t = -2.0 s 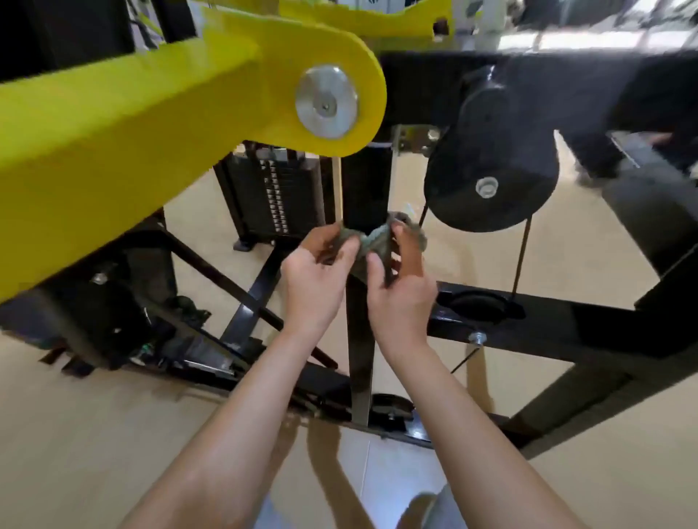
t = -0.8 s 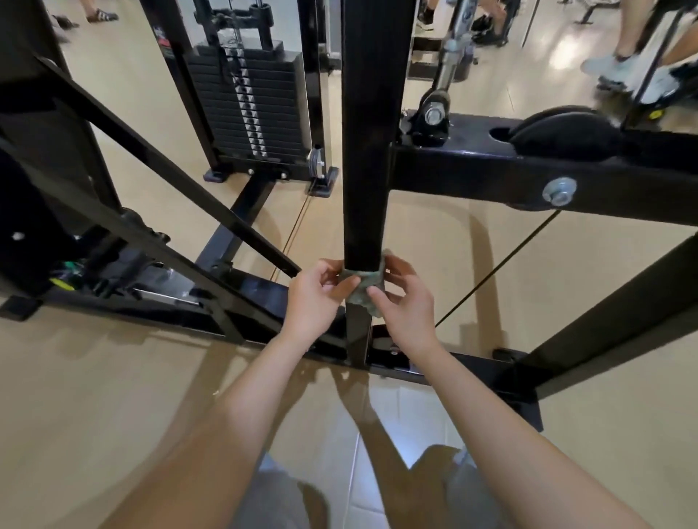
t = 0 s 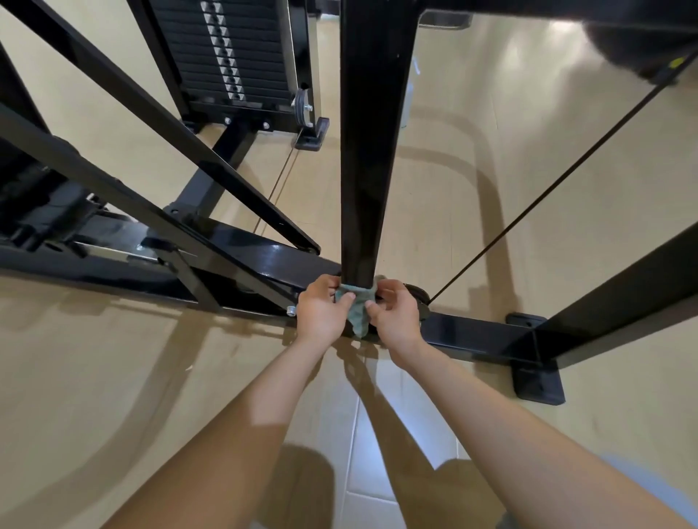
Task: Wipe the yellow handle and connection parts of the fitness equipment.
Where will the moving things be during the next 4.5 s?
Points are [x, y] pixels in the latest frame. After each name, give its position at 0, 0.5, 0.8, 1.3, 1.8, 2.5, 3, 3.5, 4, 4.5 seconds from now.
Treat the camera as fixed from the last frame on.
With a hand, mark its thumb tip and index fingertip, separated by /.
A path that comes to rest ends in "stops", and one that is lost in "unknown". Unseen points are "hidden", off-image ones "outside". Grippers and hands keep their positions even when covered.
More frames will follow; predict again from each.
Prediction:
gray-green cleaning cloth: [359, 305] [367, 259] [381, 214] [397, 117] [375, 222] [356, 297] [353, 267] [358, 245] [353, 207] [367, 73]
left hand: [351, 291]/[343, 286] [358, 245]/[341, 234] [363, 198]/[349, 195] [379, 99]/[367, 96] [359, 212]/[340, 203] [334, 282]/[332, 279] [351, 275]/[342, 247] [354, 236]/[344, 212] [352, 184]/[345, 152] [354, 41]/outside
right hand: [370, 303]/[375, 284] [384, 249]/[387, 219] [392, 206]/[397, 168] [412, 97]/[419, 37] [388, 211]/[391, 177] [372, 290]/[376, 275] [371, 263]/[377, 261] [365, 261]/[358, 224] [372, 224]/[367, 172] [374, 142]/[405, 35]

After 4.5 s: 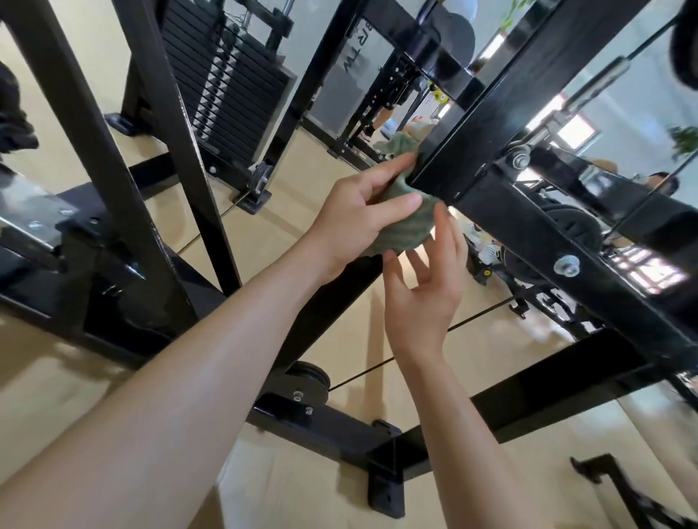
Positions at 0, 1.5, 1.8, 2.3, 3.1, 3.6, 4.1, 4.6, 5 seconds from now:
gray-green cleaning cloth: [405, 214] [341, 438] [365, 424] [329, 415] [344, 420] [364, 444] [327, 441] [329, 448] [251, 420]
left hand: [412, 197]/[409, 157] [330, 429]/[338, 418] [319, 400]/[336, 376] [301, 418]/[323, 377] [300, 430]/[325, 392] [306, 426]/[328, 388] [299, 428]/[324, 395] [293, 430]/[321, 399] [204, 467]/[216, 441]
right hand: [389, 254]/[436, 209] [333, 450]/[330, 435] [360, 439]/[372, 419] [332, 449]/[331, 414] [336, 450]/[343, 419] [368, 461]/[366, 447] [334, 451]/[337, 437] [331, 444]/[334, 450] [256, 418]/[254, 421]

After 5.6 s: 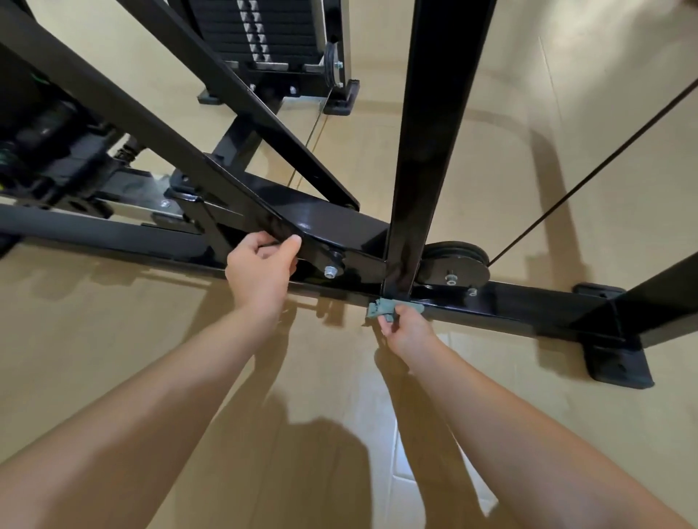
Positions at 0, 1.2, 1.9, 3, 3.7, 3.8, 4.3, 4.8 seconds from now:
gray-green cleaning cloth: [389, 310] [296, 237] [181, 151] outside [32, 26] [86, 67] [232, 183] [289, 100]
left hand: [297, 237]/[286, 239] [296, 249]/[290, 250] [155, 157]/[143, 154] outside [7, 6]/outside [75, 54]/[58, 58] [237, 185]/[213, 193] [250, 78]/[255, 82]
right hand: [392, 303]/[397, 310] [303, 240]/[301, 221] [194, 153]/[188, 145] outside [72, 51]/[66, 42] [119, 93]/[112, 86] [249, 195]/[240, 183] [321, 91]/[311, 77]

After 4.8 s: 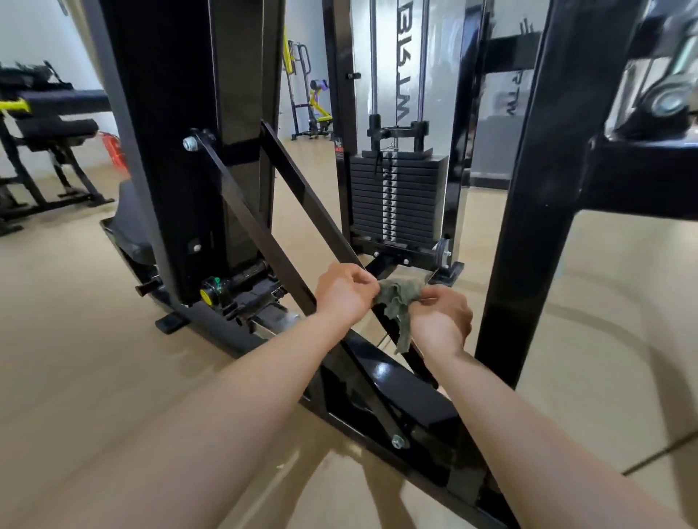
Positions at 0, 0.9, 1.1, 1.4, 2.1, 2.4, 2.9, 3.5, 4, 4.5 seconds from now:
gray-green cleaning cloth: [398, 303] [398, 331] [397, 327] [392, 314] [354, 252] [327, 228] [292, 175] [342, 244] [382, 309] [412, 359]
left hand: [377, 286]/[379, 290] [391, 338]/[387, 331] [392, 332]/[389, 325] [391, 315]/[382, 307] [347, 236]/[354, 234] [317, 214]/[321, 211] [271, 162]/[278, 165] [342, 252]/[351, 229] [374, 296]/[385, 295] [403, 335]/[418, 343]
right hand: [422, 301]/[417, 293] [413, 340]/[408, 327] [407, 337]/[405, 325] [401, 324]/[397, 313] [360, 259]/[359, 252] [339, 228]/[337, 223] [307, 177]/[308, 167] [349, 262]/[354, 251] [391, 322]/[395, 312] [425, 384]/[423, 385]

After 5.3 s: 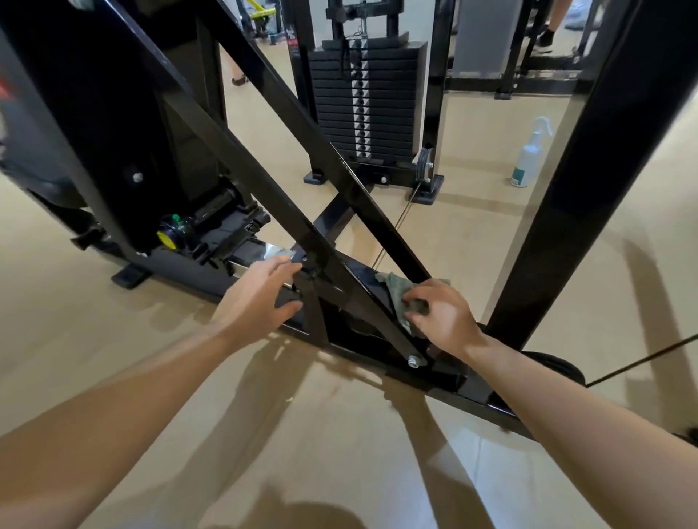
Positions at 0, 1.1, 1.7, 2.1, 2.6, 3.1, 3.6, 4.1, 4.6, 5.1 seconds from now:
gray-green cleaning cloth: [400, 297] [418, 307] [392, 335] [347, 333] [297, 241] [266, 264] [286, 255] [263, 244] [274, 287] [330, 302]
left hand: [299, 301]/[299, 264] [302, 319]/[299, 265] [375, 337]/[371, 324] [339, 317]/[343, 313] [296, 257]/[300, 241] [254, 276]/[256, 269] [279, 282]/[292, 269] [261, 268]/[274, 249] [283, 304]/[280, 297] [338, 309]/[324, 297]
right hand: [407, 317]/[406, 302] [436, 315]/[432, 315] [397, 339]/[397, 321] [372, 322]/[368, 310] [359, 294]/[362, 289] [339, 272]/[338, 278] [337, 272]/[340, 283] [338, 271]/[341, 286] stops

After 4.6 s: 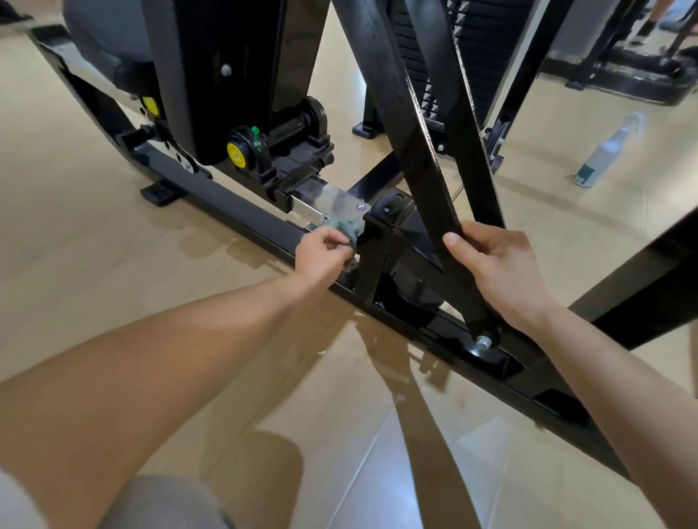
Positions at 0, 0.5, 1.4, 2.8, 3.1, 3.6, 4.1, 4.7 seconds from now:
gray-green cleaning cloth: [342, 233] [404, 262] [363, 261] [368, 302] [413, 319] [434, 333] [433, 333] [402, 304]
left hand: [347, 254]/[348, 245] [412, 271]/[398, 255] [368, 284]/[363, 269] [370, 309]/[362, 296] [415, 327]/[409, 314] [439, 344]/[438, 326] [421, 338]/[424, 324] [389, 287]/[395, 296]
right hand: [448, 231]/[437, 243] [449, 234]/[439, 245] [444, 261]/[446, 260] [477, 341]/[490, 297] [476, 343]/[486, 283] [489, 345]/[485, 284] [488, 342]/[485, 283] [457, 289]/[473, 254]

